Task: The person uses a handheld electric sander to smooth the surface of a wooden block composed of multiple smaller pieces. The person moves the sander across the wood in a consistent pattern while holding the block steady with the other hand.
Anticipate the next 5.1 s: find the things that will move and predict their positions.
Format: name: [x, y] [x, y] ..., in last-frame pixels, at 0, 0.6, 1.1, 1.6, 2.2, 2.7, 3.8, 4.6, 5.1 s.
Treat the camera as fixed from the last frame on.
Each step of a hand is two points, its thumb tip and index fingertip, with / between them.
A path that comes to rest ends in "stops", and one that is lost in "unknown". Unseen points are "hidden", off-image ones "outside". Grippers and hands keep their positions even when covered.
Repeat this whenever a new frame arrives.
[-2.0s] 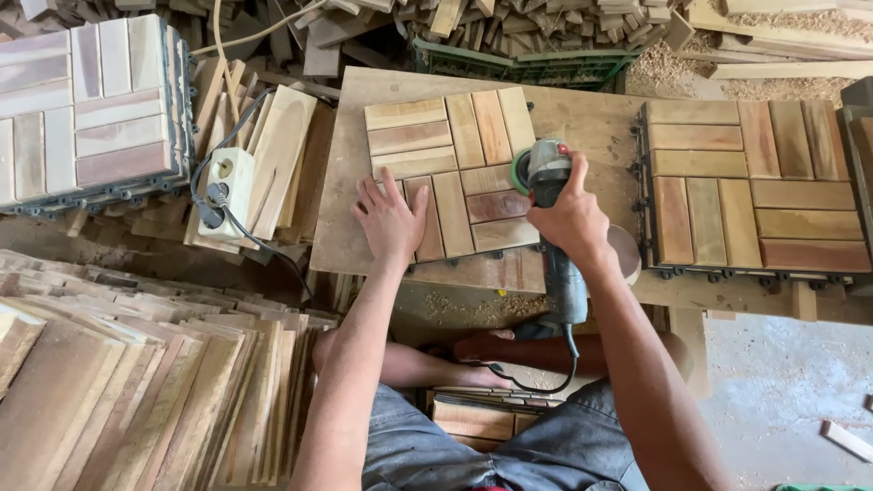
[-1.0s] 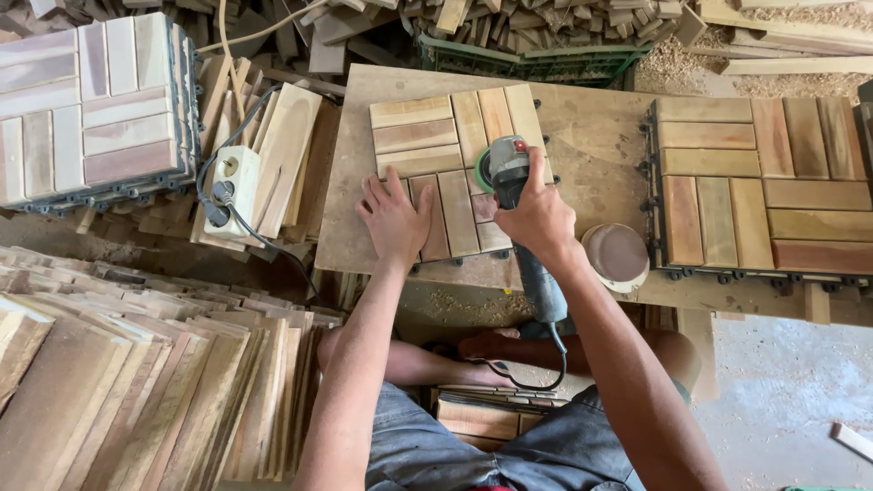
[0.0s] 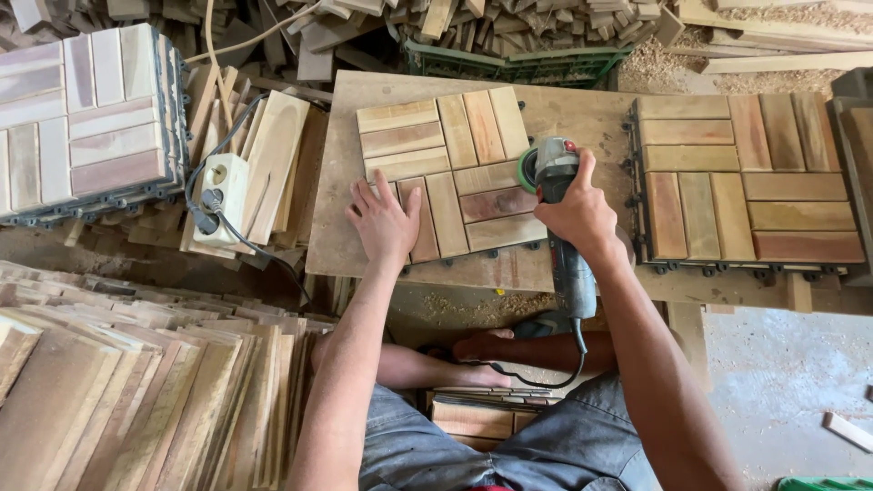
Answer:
grey-blue electric sander with green pad: [565, 229] [519, 236] [522, 231] [560, 228] [519, 241] [533, 240] [527, 239] [533, 236] [541, 236]
right hand: [545, 206]/[579, 154] [495, 219]/[520, 160] [501, 214]/[525, 156] [542, 210]/[574, 156] [494, 227]/[521, 164] [510, 225]/[534, 165] [507, 226]/[530, 164] [514, 223]/[541, 162] [526, 222]/[552, 161]

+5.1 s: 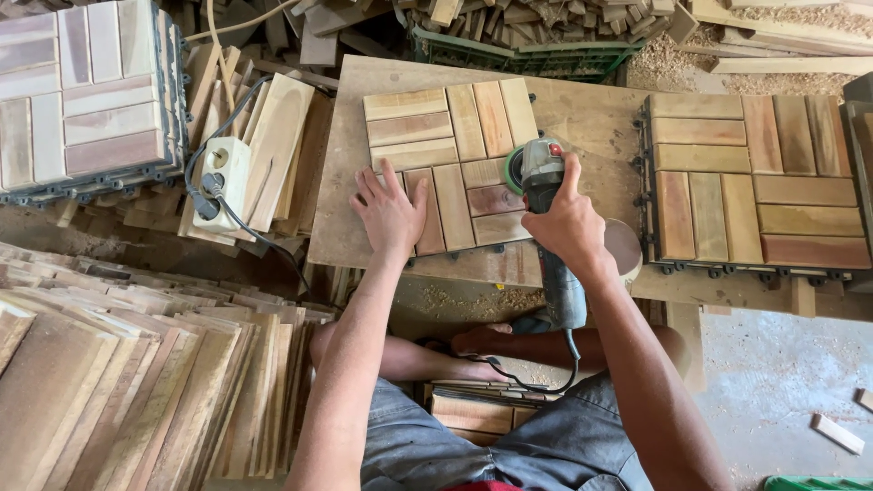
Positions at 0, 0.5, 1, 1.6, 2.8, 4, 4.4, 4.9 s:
grey-blue electric sander with green pad: [551, 232] [563, 233] [575, 235] [577, 235] [607, 246] [550, 266] [552, 255] [508, 257]
square wooden slat deck tile: [458, 164] [458, 164] [458, 163] [459, 164] [455, 159] [461, 186] stops
left hand: [425, 183]/[383, 163] [425, 183]/[383, 163] [425, 183]/[383, 163] [425, 184]/[384, 164] [424, 179]/[381, 161] [411, 210]/[395, 190] [410, 210]/[395, 198] [404, 198]/[393, 200]
right hand: [536, 218]/[566, 156] [545, 216]/[579, 160] [557, 220]/[593, 162] [560, 221]/[595, 161] [584, 229]/[624, 175] [524, 253]/[539, 182] [528, 245]/[537, 181] [480, 250]/[473, 186]

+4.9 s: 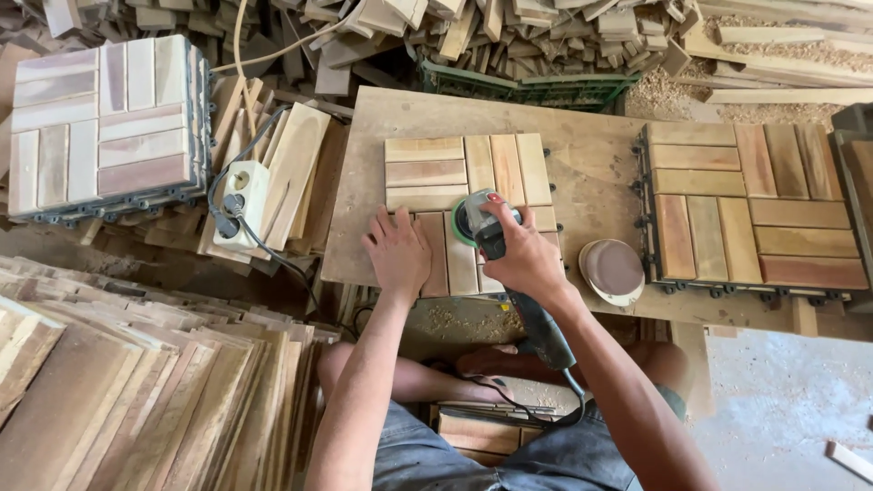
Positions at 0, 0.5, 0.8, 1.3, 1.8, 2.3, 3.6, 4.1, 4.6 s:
grey-blue electric sander with green pad: [516, 277] [541, 266] [519, 263] [527, 263] [538, 265] [515, 270] [526, 266] [531, 268] [535, 267]
left hand: [416, 220]/[405, 222] [400, 228]/[400, 213] [401, 229]/[403, 210] [397, 226]/[399, 208] [401, 216]/[399, 205] [399, 216]/[398, 203] [399, 223]/[390, 205] [406, 212]/[392, 203] [393, 211]/[393, 205]
right hand: [489, 270]/[482, 209] [517, 252]/[522, 195] [490, 249]/[497, 193] [497, 245]/[509, 191] [511, 247]/[521, 193] [483, 245]/[495, 199] [503, 250]/[507, 195] [506, 251]/[514, 197] [513, 251]/[520, 196]

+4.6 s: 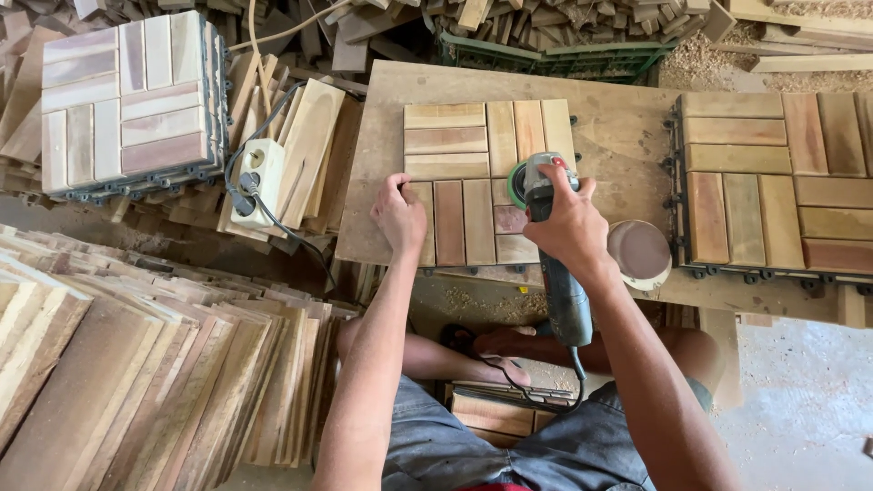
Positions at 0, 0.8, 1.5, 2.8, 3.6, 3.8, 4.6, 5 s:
grey-blue electric sander with green pad: [555, 245] [564, 247] [540, 245] [579, 251] [558, 246] [543, 248] [564, 243] [585, 244]
left hand: [409, 187]/[409, 181] [416, 195]/[407, 180] [421, 191]/[407, 178] [515, 225]/[513, 193] [494, 209]/[488, 188] [478, 200]/[469, 183] stops
right hand: [533, 229]/[541, 171] [539, 231]/[549, 171] [515, 229]/[521, 170] [555, 233]/[569, 174] [531, 230]/[540, 170] [518, 231]/[525, 172] [539, 223]/[550, 166] [560, 223]/[577, 167]

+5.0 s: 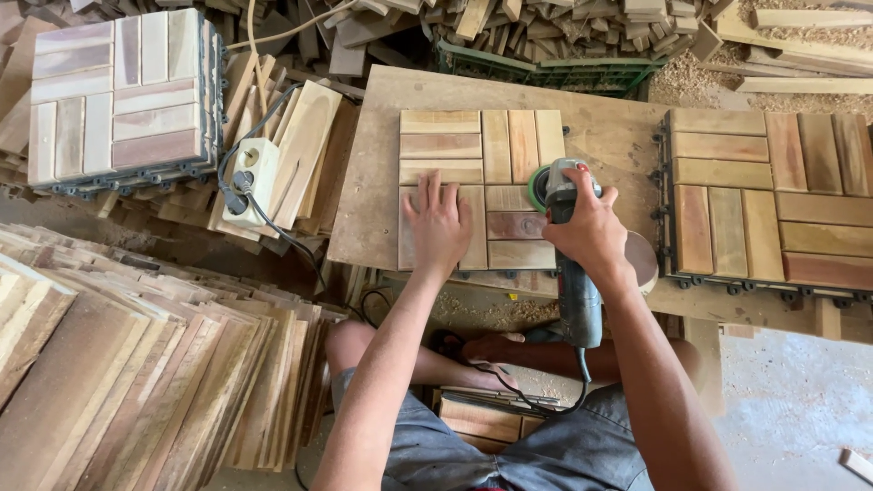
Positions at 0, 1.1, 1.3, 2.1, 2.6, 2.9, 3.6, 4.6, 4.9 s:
grey-blue electric sander with green pad: [573, 251] [548, 254] [532, 253] [571, 252] [557, 251] [545, 250] [563, 251] [574, 252] [572, 251]
right hand: [549, 230]/[568, 175] [524, 233]/[535, 179] [509, 236]/[519, 180] [549, 231]/[563, 176] [536, 235]/[546, 177] [524, 234]/[530, 176] [543, 236]/[554, 176] [553, 232]/[568, 176] [551, 232]/[565, 175]

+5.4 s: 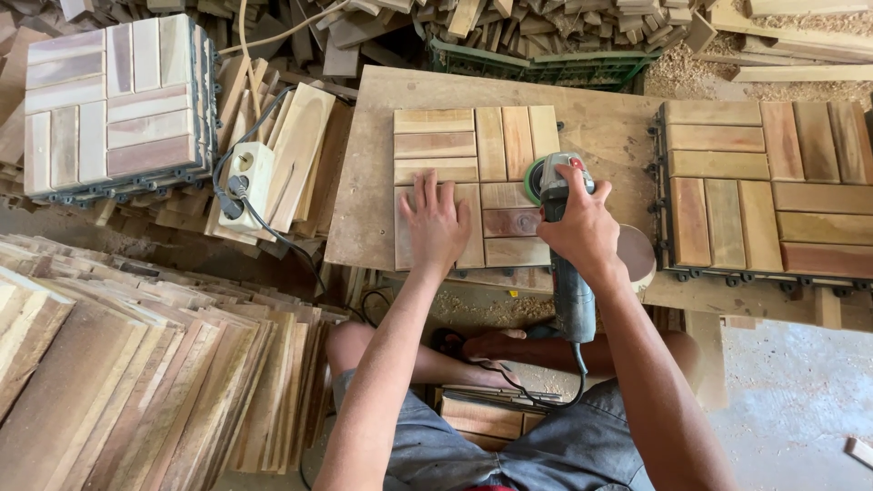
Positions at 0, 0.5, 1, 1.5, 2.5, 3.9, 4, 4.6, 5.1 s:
grey-blue electric sander with green pad: [569, 245] [572, 246] [580, 248] [598, 253] [557, 252] [567, 244] [573, 243] [531, 246] [545, 244]
left hand: [464, 204]/[452, 189] [465, 205]/[453, 190] [464, 205]/[453, 188] [464, 206]/[453, 190] [427, 192]/[426, 188] [435, 191]/[432, 194] stops
right hand: [546, 227]/[559, 170] [550, 229]/[563, 170] [562, 232]/[575, 171] [582, 239]/[596, 178] [535, 234]/[547, 179] [541, 224]/[558, 169] [544, 222]/[563, 169] [504, 228]/[515, 172] [522, 227]/[532, 170]

